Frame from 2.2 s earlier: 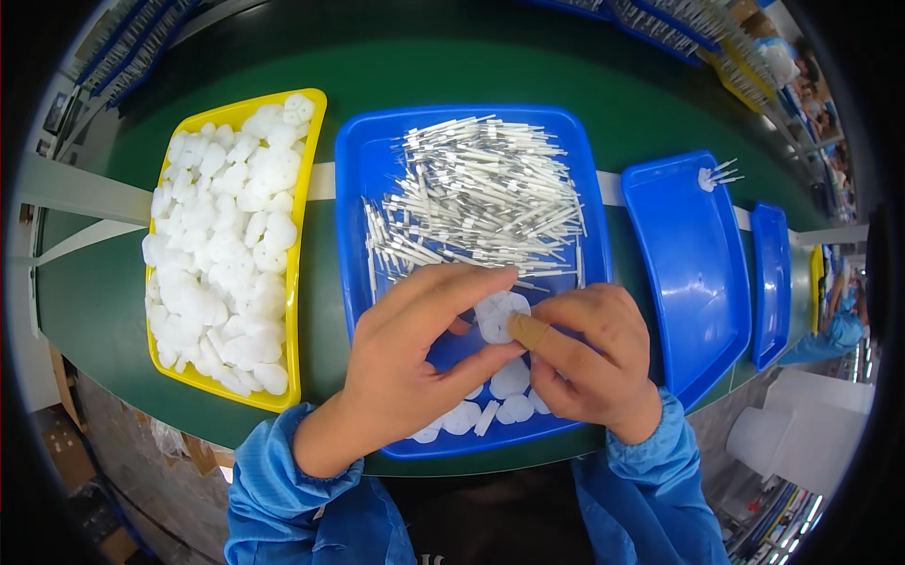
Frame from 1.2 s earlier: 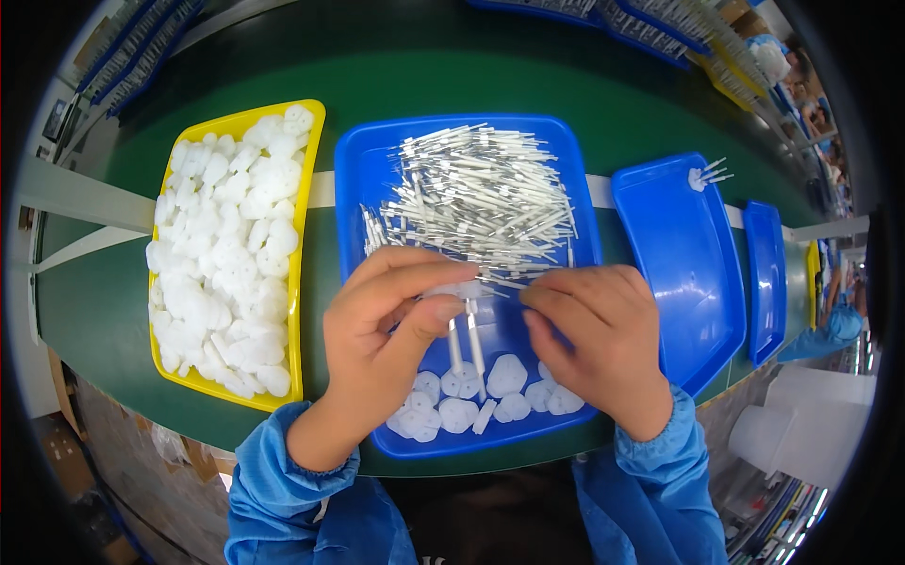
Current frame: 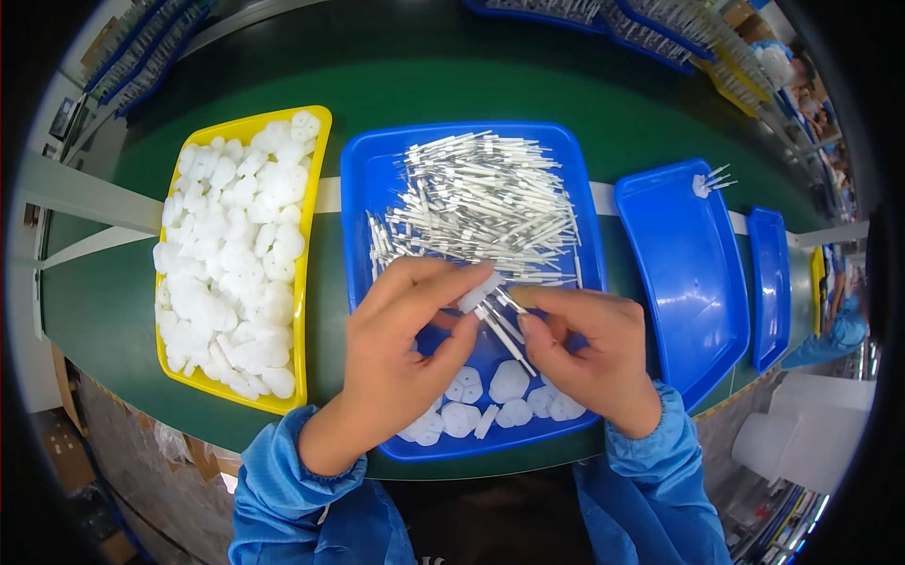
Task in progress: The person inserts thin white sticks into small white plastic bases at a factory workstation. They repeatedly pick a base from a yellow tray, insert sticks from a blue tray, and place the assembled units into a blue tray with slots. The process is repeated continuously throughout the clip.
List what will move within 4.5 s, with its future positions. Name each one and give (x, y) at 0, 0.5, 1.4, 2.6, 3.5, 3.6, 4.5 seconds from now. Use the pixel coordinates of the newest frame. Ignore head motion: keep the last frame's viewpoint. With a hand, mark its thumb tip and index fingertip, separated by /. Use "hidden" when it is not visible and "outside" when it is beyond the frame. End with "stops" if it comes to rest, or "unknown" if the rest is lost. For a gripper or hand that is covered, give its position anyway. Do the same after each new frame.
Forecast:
white plastic base: (479, 292) (490, 301) (495, 314) (510, 323) (562, 304) (639, 233) (693, 206)
thin white stick: (515, 305) (509, 308) (536, 329) hidden hidden hidden hidden
left hand: (460, 314)/(484, 262) (465, 323)/(495, 281) (496, 346)/(492, 285) (471, 333)/(494, 236) (466, 346)/(489, 317) (463, 361)/(487, 337) (488, 384)/(494, 361)
right hand: (517, 330)/(516, 298) (502, 329)/(512, 321) (510, 329)/(517, 309) (535, 339)/(535, 320) (587, 325)/(590, 311) (661, 253)/(664, 246) (660, 262)/(662, 242)

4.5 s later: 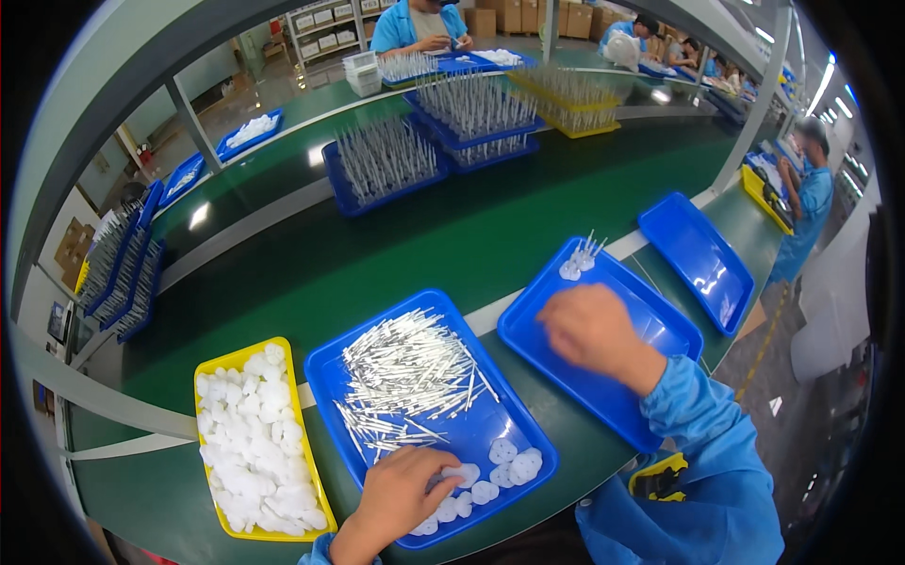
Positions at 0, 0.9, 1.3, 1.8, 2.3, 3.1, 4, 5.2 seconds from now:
white plastic base: hidden (387, 413) (398, 413) (417, 432) (399, 422) (402, 416) (420, 419) (428, 421)
thin white stick: hidden hidden hidden hidden (464, 429) (448, 419) (454, 415) (408, 446)
left hand: (459, 478)/(454, 462) (394, 420)/(384, 397) (404, 422)/(395, 395) (423, 436)/(423, 412) (406, 425)/(401, 404) (404, 427)/(395, 384) (421, 434)/(413, 400) (439, 441)/(417, 401)
right hand: (555, 333)/(545, 320) (454, 419)/(441, 412) (443, 411)/(439, 383) (433, 453)/(441, 433) (448, 434)/(447, 424) (439, 426)/(435, 412) (432, 422)/(437, 411) (465, 431)/(438, 415)

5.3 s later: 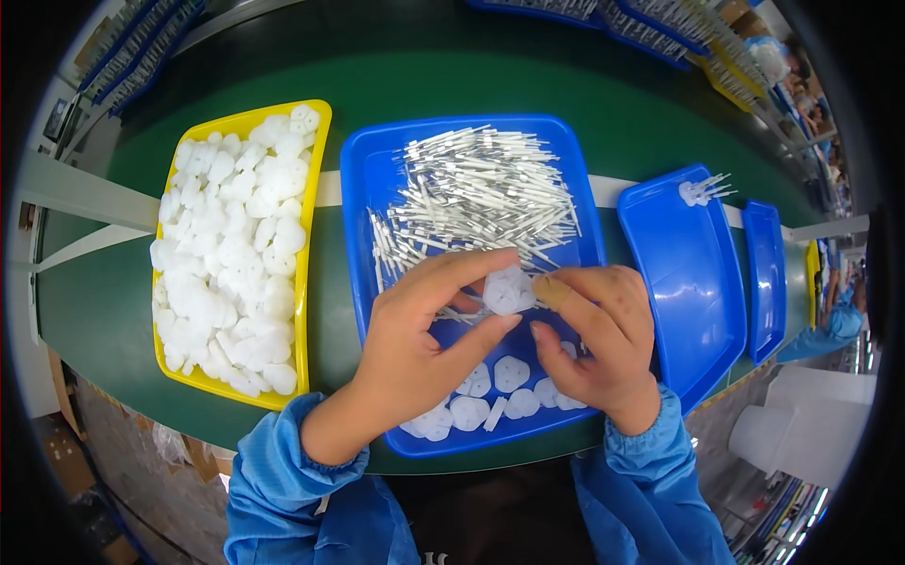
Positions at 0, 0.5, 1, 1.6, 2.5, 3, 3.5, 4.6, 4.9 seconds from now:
white plastic base: (509, 290) (508, 294) (509, 299) (475, 278) (486, 276) (490, 282) (504, 292) (507, 303) (516, 309)
thin white stick: (464, 315) (464, 315) (472, 327) (482, 341) (509, 337) (506, 329) (513, 335) hidden hidden
thin white stick: hidden hidden hidden (525, 296) (543, 313) (520, 303) (520, 297) hidden hidden
left hand: (508, 324)/(512, 253) (497, 323)/(511, 261) (496, 322)/(522, 267) (480, 295)/(488, 252) (485, 297)/(490, 248) (478, 297)/(501, 260) (482, 308)/(512, 268) (510, 333)/(509, 269) (513, 339)/(523, 274)
right hand: (541, 325)/(535, 287) (533, 343)/(529, 298) (539, 337)/(529, 298) (555, 307)/(551, 295) (530, 315)/(529, 296) (518, 321)/(521, 304) (509, 317)/(524, 307) (540, 327)/(528, 297) (551, 322)/(536, 288)

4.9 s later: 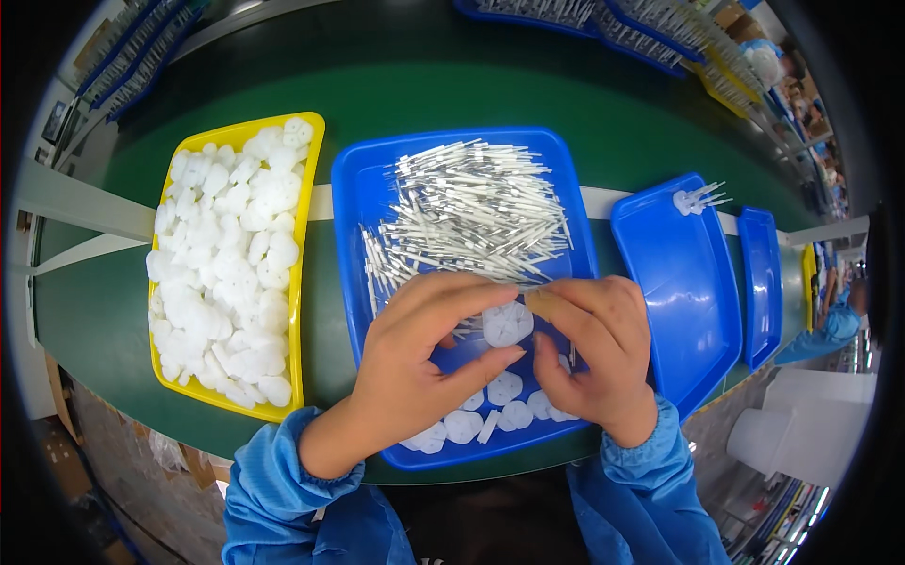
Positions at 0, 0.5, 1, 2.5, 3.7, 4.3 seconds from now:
white plastic base: (506, 323) (472, 306) (481, 299) (488, 299) (512, 298) (501, 313)
thin white stick: hidden (452, 357) (480, 355) hidden hidden hidden
thin white stick: hidden (478, 353) (510, 348) hidden hidden hidden
thin white stick: hidden hidden (536, 316) (502, 313) hidden hidden
left hand: (504, 353)/(513, 289) (469, 319)/(475, 282) (465, 329)/(500, 260) (454, 317)/(482, 277) (495, 349)/(500, 285) (501, 361)/(510, 284)
right hand: (543, 335)/(527, 303) (528, 331)/(519, 309) (527, 325)/(527, 309) (501, 336)/(506, 310) (508, 323)/(519, 311) (536, 342)/(516, 308)

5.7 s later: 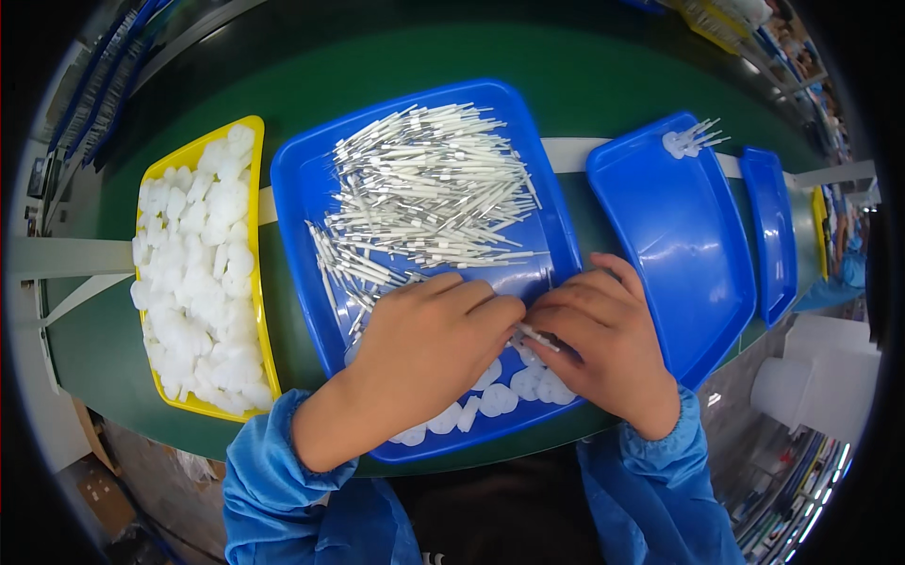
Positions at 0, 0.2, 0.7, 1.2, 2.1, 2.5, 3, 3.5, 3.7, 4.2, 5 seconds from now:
white plastic base: hidden hidden (671, 174) (660, 149) stops
white plastic base: hidden hidden hidden hidden hidden (454, 288) (419, 256) (440, 279) (443, 284) (452, 288) (459, 299)
thin white stick: hidden hidden hidden hidden (545, 287) (521, 309) (491, 288) (497, 294) (464, 282) (481, 289) (452, 303)
left hand: (498, 333)/(510, 315) (493, 337)/(504, 317) (462, 354)/(474, 324) (432, 356)/(447, 335) (489, 318)/(498, 286) (442, 293)/(465, 252) (420, 286)/(421, 226) (428, 304)/(446, 245) (425, 309)/(445, 250) (461, 322)/(445, 246) (459, 332)/(462, 262)
right hand: (535, 339)/(537, 323) (536, 340)/(534, 324) (676, 196)/(680, 187) (640, 240)/(642, 221) (579, 303)/(568, 287) (514, 317)/(512, 299) (488, 297)/(474, 273) (460, 302)/(473, 289) (478, 288)/(482, 272) (477, 301)/(476, 276) (510, 329)/(473, 312)

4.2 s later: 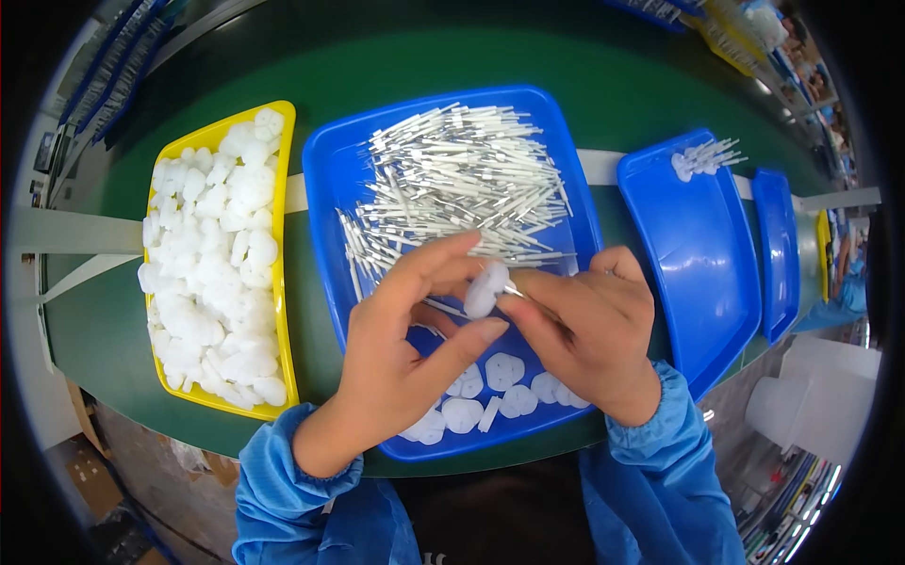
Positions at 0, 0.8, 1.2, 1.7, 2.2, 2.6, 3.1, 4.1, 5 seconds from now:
white plastic base: (486, 290) (494, 301) (443, 273) (453, 263) (449, 269) (461, 278) (477, 292) (494, 302) (427, 273)
thin white stick: (515, 292) (490, 304) (475, 311) (487, 321) (488, 328) (481, 326) (500, 332) hidden (413, 343)
thin white stick: hidden hidden hidden (530, 284) (500, 298) (502, 300) (498, 290) hidden (449, 331)
left hand: (495, 324)/(485, 247) (488, 334)/(502, 265) (450, 300)/(459, 245) (449, 289)/(457, 227) (452, 290)/(457, 232) (453, 294)/(468, 252) (464, 312)/(482, 265) (491, 337)/(501, 266) (415, 275)/(418, 219)
right hand: (509, 304)/(512, 279) (540, 333)/(510, 314) (548, 317)/(531, 294) (531, 304)/(528, 285) (512, 319)/(497, 290) (502, 321)/(500, 294) (505, 304)/(514, 290) (528, 324)/(509, 282) (489, 308)/(477, 293)

